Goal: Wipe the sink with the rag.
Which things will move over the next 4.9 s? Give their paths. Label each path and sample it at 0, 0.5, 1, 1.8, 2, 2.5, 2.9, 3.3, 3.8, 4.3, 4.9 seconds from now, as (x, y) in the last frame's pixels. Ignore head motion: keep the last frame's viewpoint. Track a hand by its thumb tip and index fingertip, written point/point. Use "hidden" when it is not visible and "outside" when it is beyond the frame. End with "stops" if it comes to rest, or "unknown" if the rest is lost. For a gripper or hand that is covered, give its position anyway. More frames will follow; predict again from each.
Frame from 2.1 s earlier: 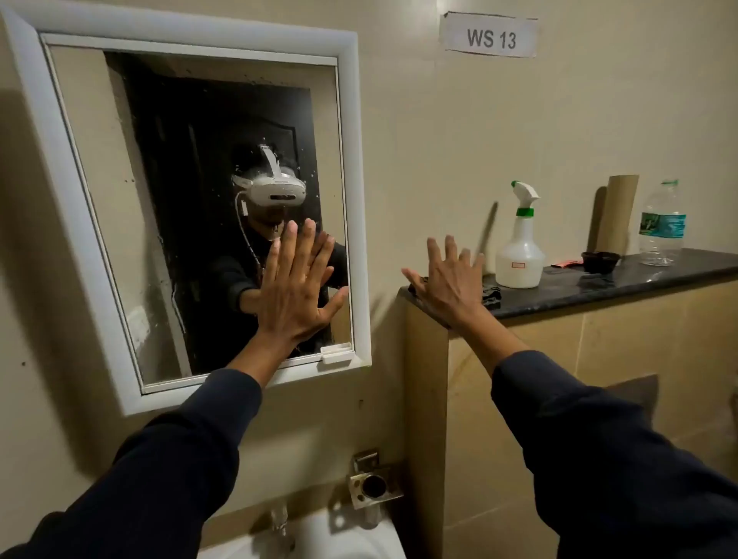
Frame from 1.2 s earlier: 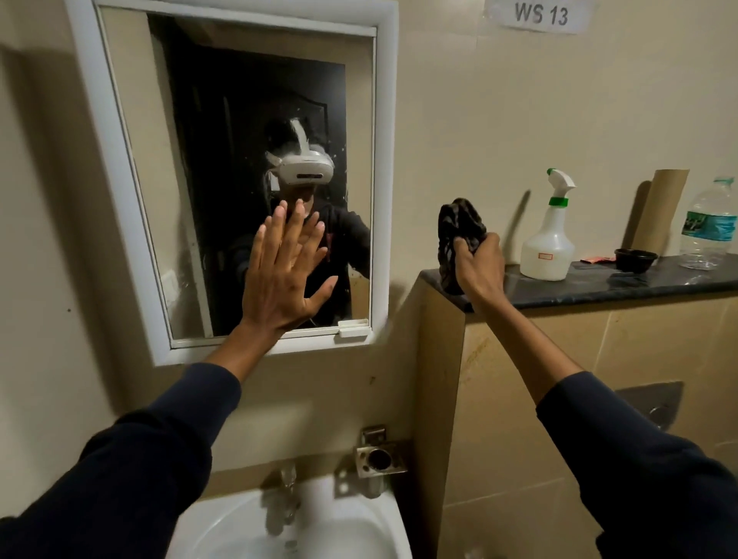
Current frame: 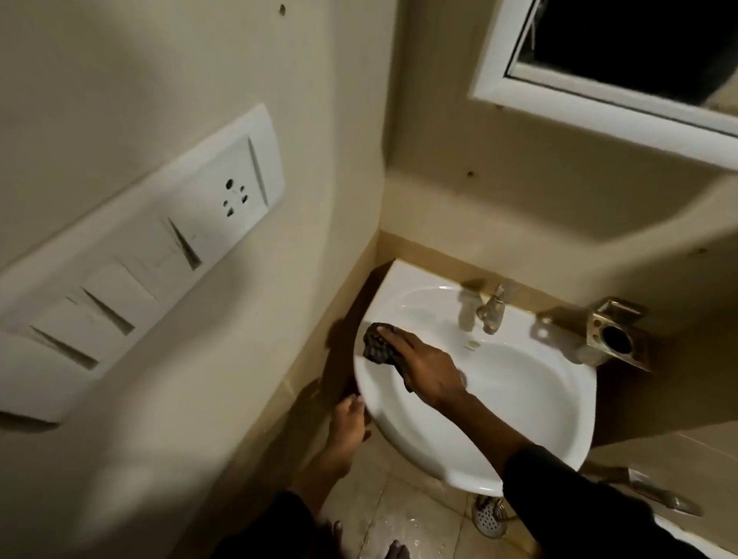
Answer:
dark checkered rag: (383, 345) (366, 330) (366, 331) (449, 295) (429, 291) (459, 305) (386, 276) (393, 279) (397, 274) (459, 298) (525, 293)
left hand: (362, 400)/(363, 397) (373, 406)/(374, 396) stops
right hand: (404, 361)/(380, 328) (394, 341)/(364, 330) (407, 348)/(369, 335) (448, 315)/(451, 292) (422, 312)/(423, 284) (452, 322)/(457, 311) (388, 295)/(382, 271) (404, 307)/(389, 276) (408, 301)/(391, 273) (457, 319)/(460, 293) (527, 306)/(535, 279)

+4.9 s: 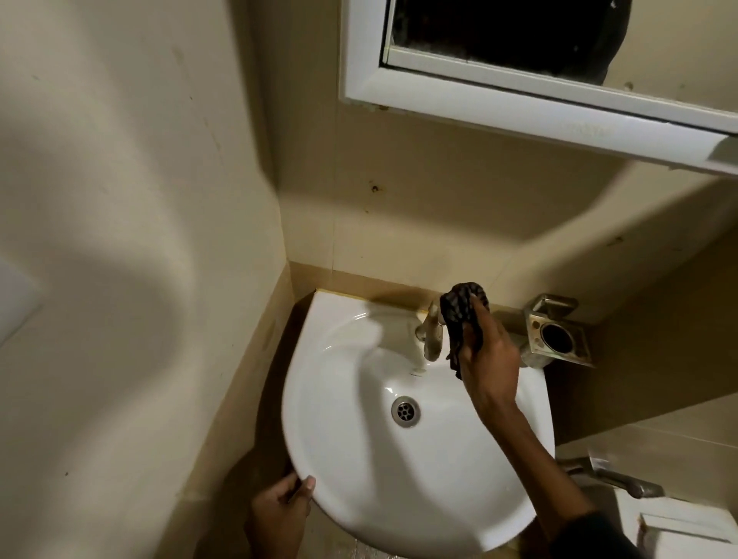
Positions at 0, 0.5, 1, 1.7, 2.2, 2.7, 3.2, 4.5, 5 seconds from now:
dark checkered rag: (464, 316) (437, 305) (441, 337) (434, 356) (436, 354) (434, 352) (435, 358) (455, 335) (453, 344)
left hand: (314, 488)/(307, 475) (314, 483)/(303, 474) (315, 482)/(302, 474) (311, 487)/(300, 476) (312, 482)/(300, 473) (321, 420)/(282, 388) (349, 348)/(350, 317) (339, 342)/(357, 305) (337, 342)/(357, 309)
right hand: (468, 328)/(471, 296) (443, 327)/(443, 297) (453, 344)/(448, 320) (446, 384)/(434, 343) (450, 384)/(436, 342) (449, 372)/(437, 336) (449, 382)/(437, 343) (449, 369)/(448, 326) (454, 376)/(445, 332)

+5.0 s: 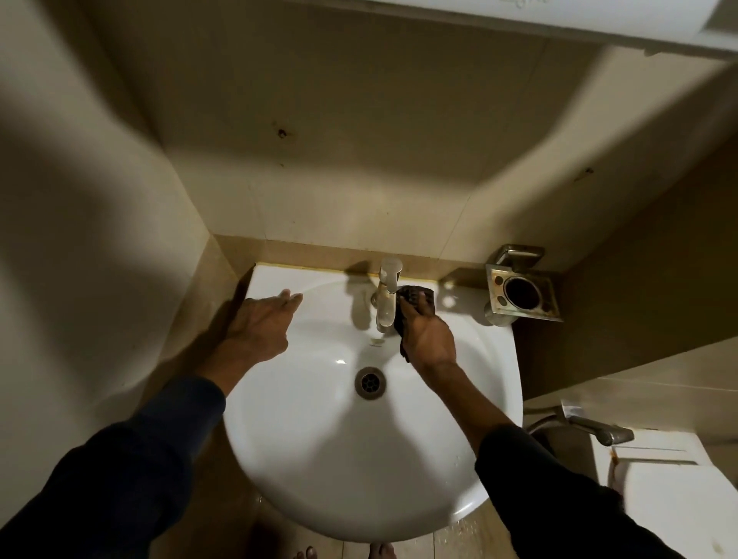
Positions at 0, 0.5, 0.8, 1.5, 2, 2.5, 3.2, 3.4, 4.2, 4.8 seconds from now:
dark checkered rag: (413, 309) (452, 306) (417, 311) (415, 308) (395, 324) (338, 296) (366, 329) (388, 336) (469, 317) (491, 334)
left hand: (279, 321)/(299, 281) (274, 323)/(299, 281) (275, 320)/(301, 278) (277, 324)/(302, 281) (274, 321)/(296, 277) (272, 321)/(289, 273) (267, 323)/(287, 276) (272, 324)/(289, 276) (402, 286)/(400, 260) (401, 289)/(400, 265)
right hand: (415, 343)/(404, 296) (440, 333)/(440, 298) (428, 351)/(414, 301) (431, 347)/(418, 298) (391, 359)/(396, 311) (330, 330)/(337, 280) (391, 357)/(359, 323) (423, 355)/(378, 326) (471, 346)/(473, 306) (501, 345)/(496, 319)

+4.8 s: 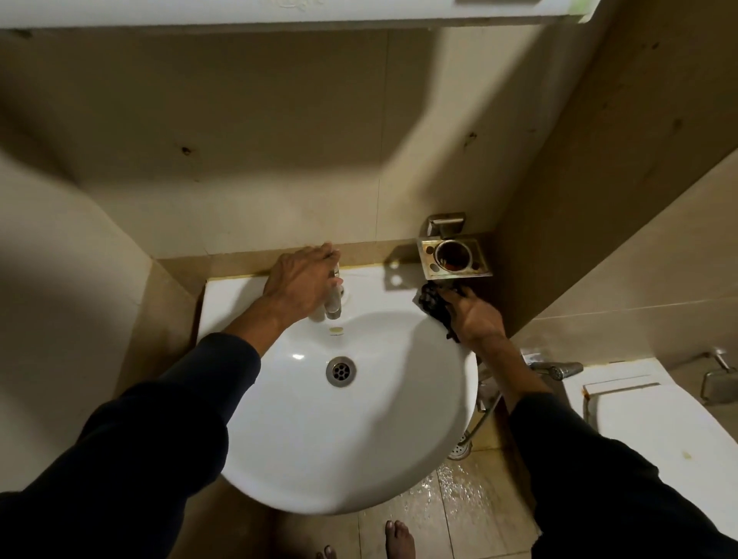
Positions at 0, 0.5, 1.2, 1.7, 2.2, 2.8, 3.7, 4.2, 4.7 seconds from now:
dark checkered rag: (438, 302) (468, 373) (464, 419) (466, 368) (391, 491) (467, 369) (347, 512) (198, 463) (194, 386)
left hand: (338, 275)/(335, 254) (332, 279)/(334, 264) (332, 276)/(333, 256) (333, 278)/(333, 248) (329, 287)/(331, 251) (326, 292)/(331, 251) (201, 485)/(205, 477) (143, 494)/(191, 473) (148, 498)/(204, 474)
right hand: (449, 310)/(441, 287) (474, 389)/(465, 360) (473, 448)/(464, 399) (478, 391)/(463, 357) (393, 553)/(385, 469) (477, 387)/(463, 354) (342, 558)/(337, 500) (207, 478)/(204, 449) (194, 409)/(190, 387)

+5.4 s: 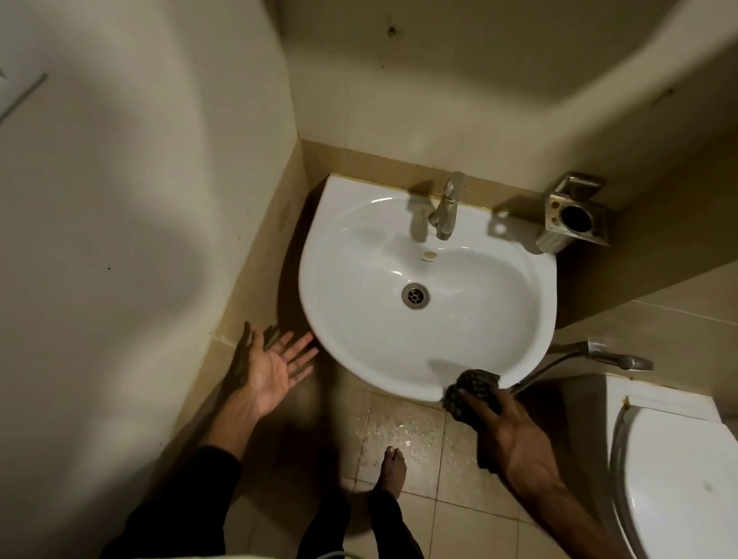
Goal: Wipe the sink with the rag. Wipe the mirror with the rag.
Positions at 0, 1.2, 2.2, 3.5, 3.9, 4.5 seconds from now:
dark checkered rag: (473, 398) (335, 411) (334, 228) hidden hidden hidden
left hand: (257, 324)/(293, 332) (247, 337)/(287, 342) (257, 337)/(295, 344) unknown
right hand: (484, 456)/(463, 390) (338, 448)/(328, 400) (347, 244)/(343, 215) unknown

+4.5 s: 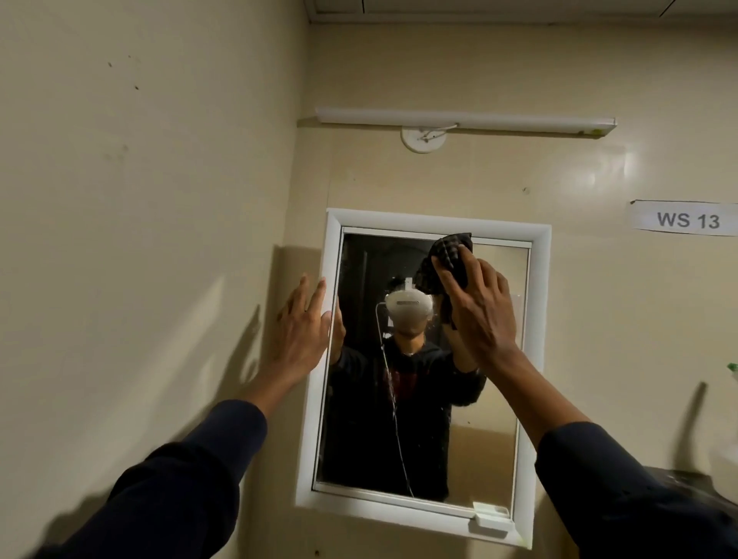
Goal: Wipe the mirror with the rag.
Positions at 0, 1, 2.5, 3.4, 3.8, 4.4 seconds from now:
dark checkered rag: (450, 260) (397, 249) (476, 271) (337, 256) (464, 289) (349, 299)
left hand: (327, 310)/(319, 279) (329, 314)/(312, 286) (323, 328)/(313, 291) stops
right hand: (452, 301)/(441, 255) (415, 290)/(402, 256) (474, 292)/(477, 268) (340, 291)/(336, 260) (470, 316)/(473, 291) (343, 332)/(342, 306)

